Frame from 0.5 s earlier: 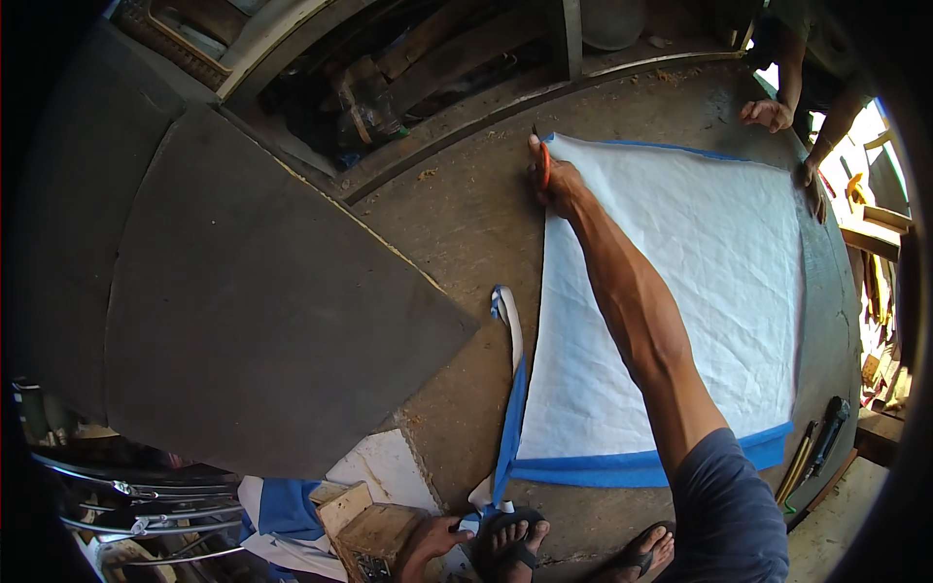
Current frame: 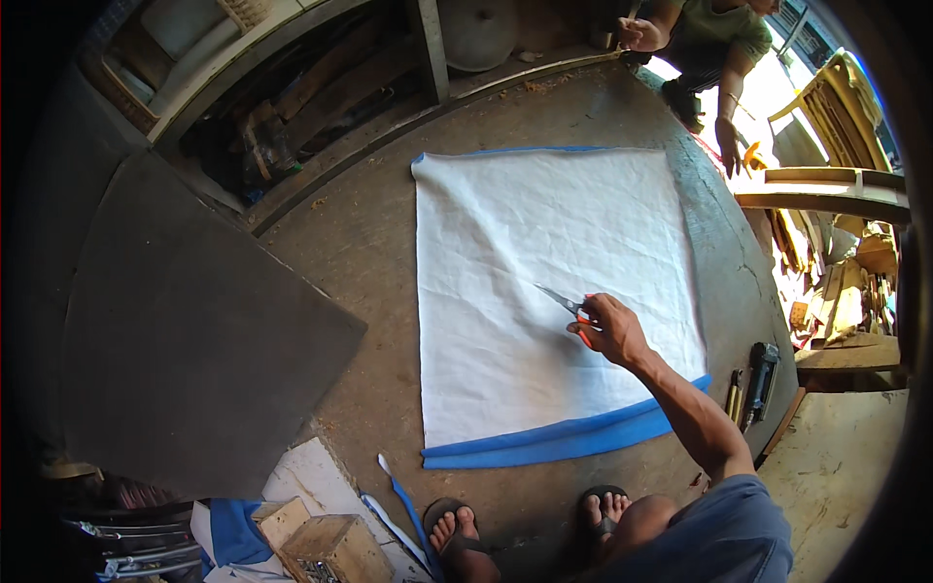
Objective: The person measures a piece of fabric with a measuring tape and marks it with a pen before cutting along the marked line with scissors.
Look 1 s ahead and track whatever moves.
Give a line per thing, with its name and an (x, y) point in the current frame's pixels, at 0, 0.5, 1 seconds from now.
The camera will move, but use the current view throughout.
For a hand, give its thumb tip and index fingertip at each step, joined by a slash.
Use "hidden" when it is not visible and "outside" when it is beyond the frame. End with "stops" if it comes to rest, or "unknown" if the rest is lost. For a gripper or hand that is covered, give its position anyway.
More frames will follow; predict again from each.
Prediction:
orange-handled scissors: (574, 313) (816, 436) (816, 436)
narrow blue and white fabric strip: (407, 507) (648, 511) (871, 309)
left hand: (467, 511)/(449, 511) (590, 496)/(586, 483) (434, 493)/(431, 453)
right hand: (574, 329)/(588, 306) (606, 531)/(599, 455) (748, 335)/(750, 318)

